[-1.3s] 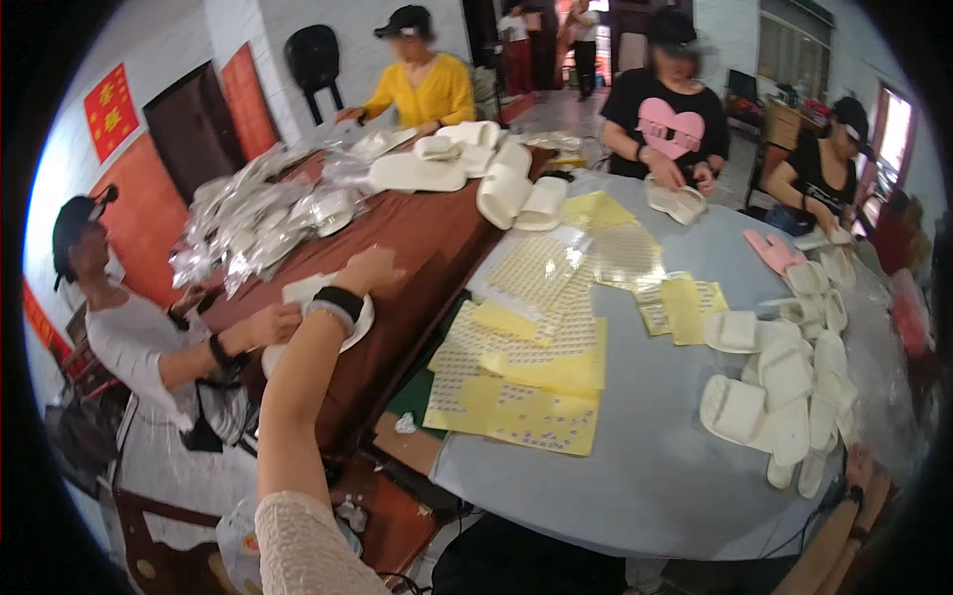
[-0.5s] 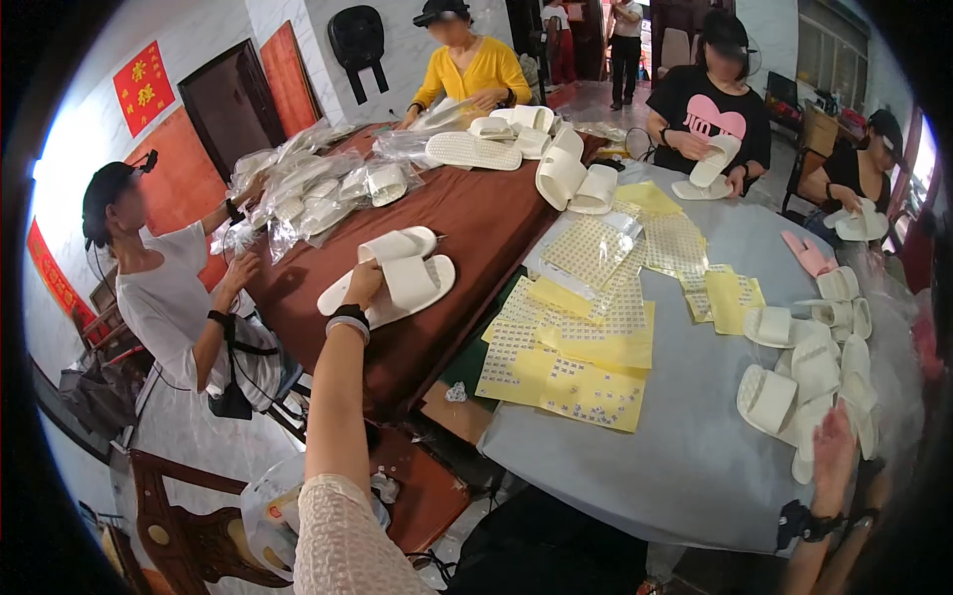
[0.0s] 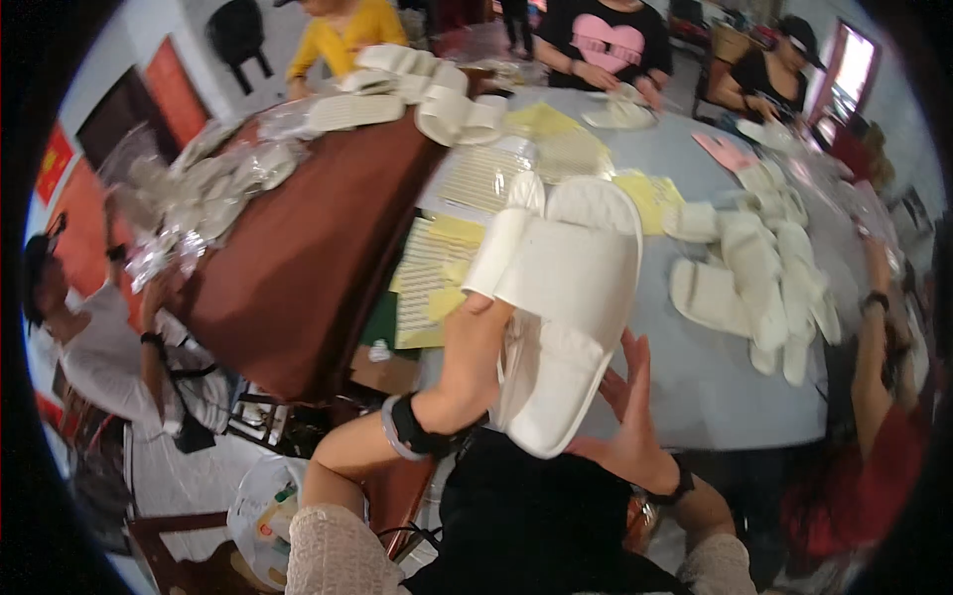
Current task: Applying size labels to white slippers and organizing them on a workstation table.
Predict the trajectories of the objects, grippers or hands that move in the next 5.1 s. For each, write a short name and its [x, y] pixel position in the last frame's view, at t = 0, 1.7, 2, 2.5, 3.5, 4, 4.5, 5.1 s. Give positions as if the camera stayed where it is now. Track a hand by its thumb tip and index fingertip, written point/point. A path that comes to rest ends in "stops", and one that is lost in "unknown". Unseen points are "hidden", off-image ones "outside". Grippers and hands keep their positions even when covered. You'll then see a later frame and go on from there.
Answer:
pair of white slippers: [557, 305] [626, 349] [626, 350] [624, 358] stops
small size sticker: hidden hidden hidden hidden hidden [526, 301] [590, 420] [586, 408]
left hand: [514, 291]/[526, 281] [588, 451]/[584, 391] [587, 453]/[584, 394] [548, 401]/[541, 370] [517, 374]/[509, 333] [516, 374]/[509, 334] [525, 389]/[514, 352] [511, 351]/[511, 324]
right hand: [557, 438]/[627, 340] [605, 414]/[601, 406] [602, 404]/[602, 399] [559, 346]/[561, 340] [538, 316]/[534, 314] [534, 319]/[535, 314] [597, 427]/[601, 422] [589, 416]/[593, 409]

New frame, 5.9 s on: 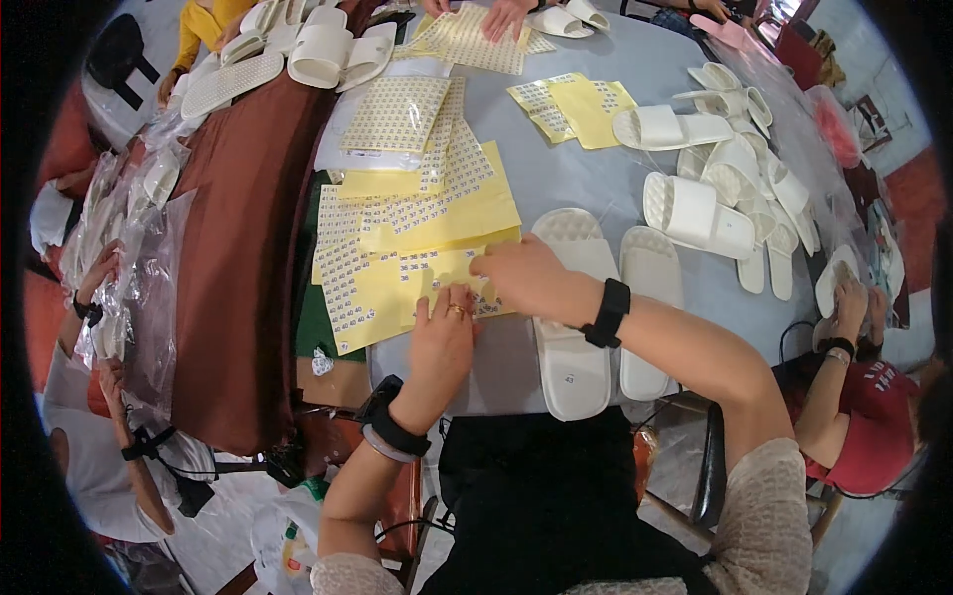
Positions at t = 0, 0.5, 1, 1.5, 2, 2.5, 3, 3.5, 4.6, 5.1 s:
left hand: [474, 329]/[464, 290] [472, 323]/[457, 288] [443, 301]/[448, 281] [443, 276]/[441, 280] [437, 281]/[437, 278] [441, 279]/[430, 262] [446, 276]/[437, 263] [430, 276]/[431, 260] [537, 377]/[525, 337] [531, 384]/[522, 343]
right hand: [505, 284]/[484, 272] [509, 260]/[507, 258] [506, 267]/[510, 261] [644, 366]/[651, 360] [642, 357]/[645, 349] [595, 363]/[582, 355] [479, 309]/[467, 290] [473, 303]/[465, 287] [616, 387]/[613, 357] [581, 351]/[591, 311]

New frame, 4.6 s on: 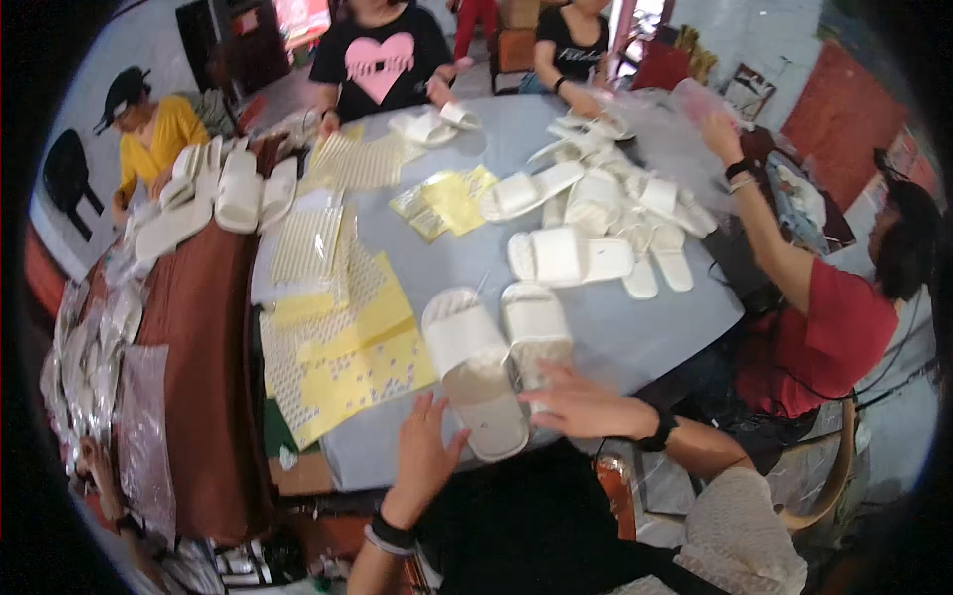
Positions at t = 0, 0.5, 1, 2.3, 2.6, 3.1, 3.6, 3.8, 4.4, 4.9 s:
pair of white slippers: [499, 361] [498, 363] [596, 276] [613, 232] stops
pair of white slippers: hidden hidden hidden hidden hidden hidden [154, 401] [154, 401] [169, 406] [203, 331]
clear plastic bag: [144, 431] [144, 431] [144, 431] [277, 231] [396, 184] [699, 124] [687, 147] [666, 141] [617, 113] [617, 113]
left hand: [461, 432]/[441, 402] [462, 440]/[443, 408] [338, 446]/[311, 426] [349, 344]/[367, 294] [396, 367]/[428, 320] [275, 371]/[277, 328] [212, 349]/[196, 324] [195, 340]/[180, 318] [175, 437]/[163, 424] [190, 329]/[190, 321]
right hand: [531, 420]/[524, 398] [488, 399]/[493, 366] [644, 265]/[641, 261] [529, 210]/[495, 214] [517, 215]/[503, 201] [694, 171]/[692, 174] [703, 187]/[705, 187] [705, 189]/[712, 179] [614, 249]/[596, 254] [490, 357]/[472, 346]

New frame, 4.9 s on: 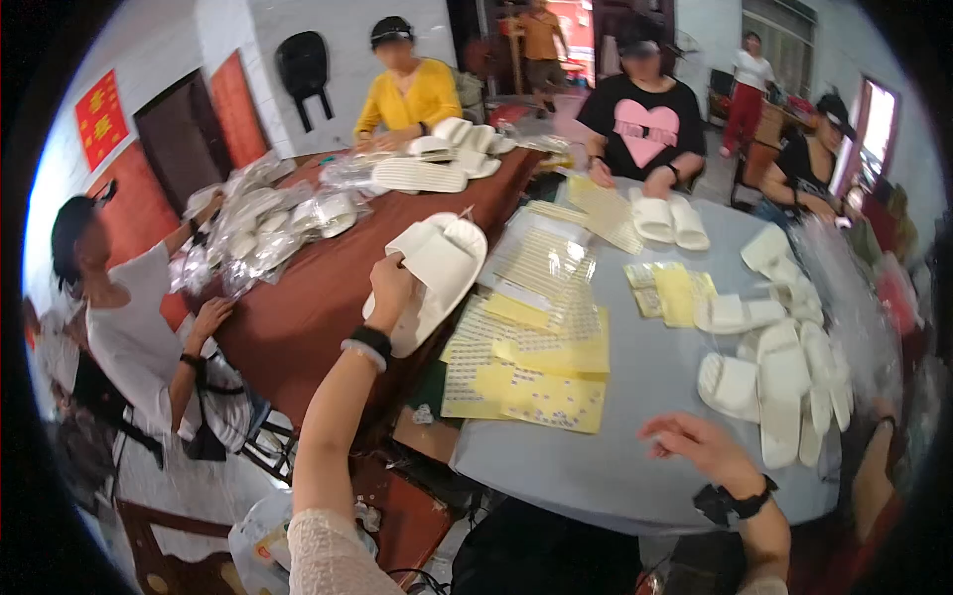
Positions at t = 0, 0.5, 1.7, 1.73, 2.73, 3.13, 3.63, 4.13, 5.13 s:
pair of white slippers: [430, 278] [665, 453] [657, 446] stops
left hand: [408, 267]/[410, 261] [641, 460]/[636, 434] [589, 525]/[603, 490] [588, 526]/[602, 493] [598, 529]/[608, 500] [569, 460]/[562, 427] [560, 442]/[551, 408] [564, 435]/[565, 406] [569, 398]/[562, 392]
right hand: [663, 436]/[651, 420] [661, 498]/[713, 454] [678, 504]/[692, 485] [682, 502]/[692, 487] [686, 501]/[689, 499] [631, 404]/[634, 401] [586, 401]/[588, 390] [576, 399]/[578, 394] [573, 386]/[573, 392]

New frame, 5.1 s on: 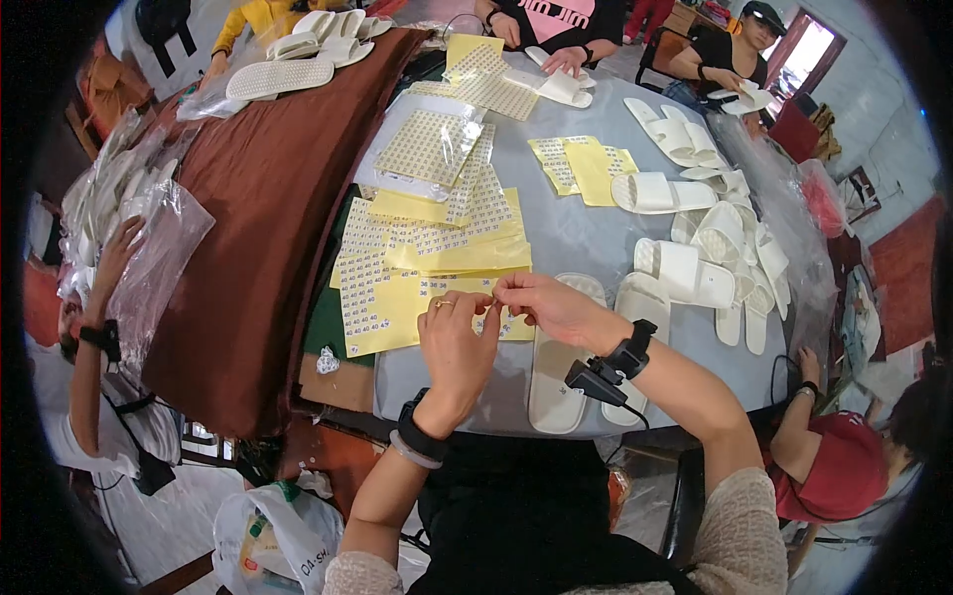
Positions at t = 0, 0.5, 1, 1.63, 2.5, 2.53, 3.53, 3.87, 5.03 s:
pair of white slippers: [599, 350] [599, 350] [599, 350] [599, 350] [605, 345] [606, 346] [748, 273] [748, 273] hidden
left hand: [493, 307]/[484, 302] [492, 321]/[486, 321] [484, 305]/[472, 306] [477, 305]/[466, 291] [473, 301]/[464, 303] [473, 302]/[465, 303] [577, 396]/[578, 375] [516, 388]/[515, 354] [302, 77]/[300, 68]
right hand: [496, 292]/[496, 299] [569, 303]/[567, 311] [628, 390]/[632, 386] [621, 386]/[629, 383] [591, 349]/[611, 346] [595, 348]/[612, 345] [588, 382]/[598, 371] [565, 355]/[568, 348] [505, 312]/[500, 301]

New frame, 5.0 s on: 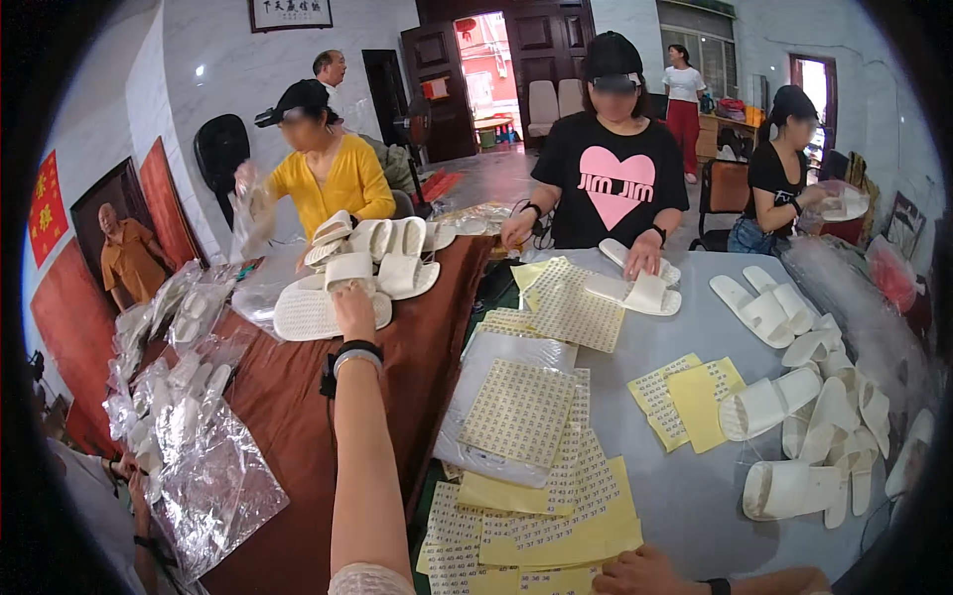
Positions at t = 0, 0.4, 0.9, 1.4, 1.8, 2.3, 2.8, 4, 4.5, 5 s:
pair of white slippers: [335, 297] [327, 308] [262, 309] [106, 375] hidden [789, 578] outside [697, 593] stops
left hand: [361, 301]/[358, 288] [356, 339]/[352, 340] [212, 292]/[211, 284] unknown
right hand: [612, 590]/[606, 581] [625, 587]/[628, 583] outside outside outside [816, 589]/[825, 564] outside/[817, 576] outside outside outside

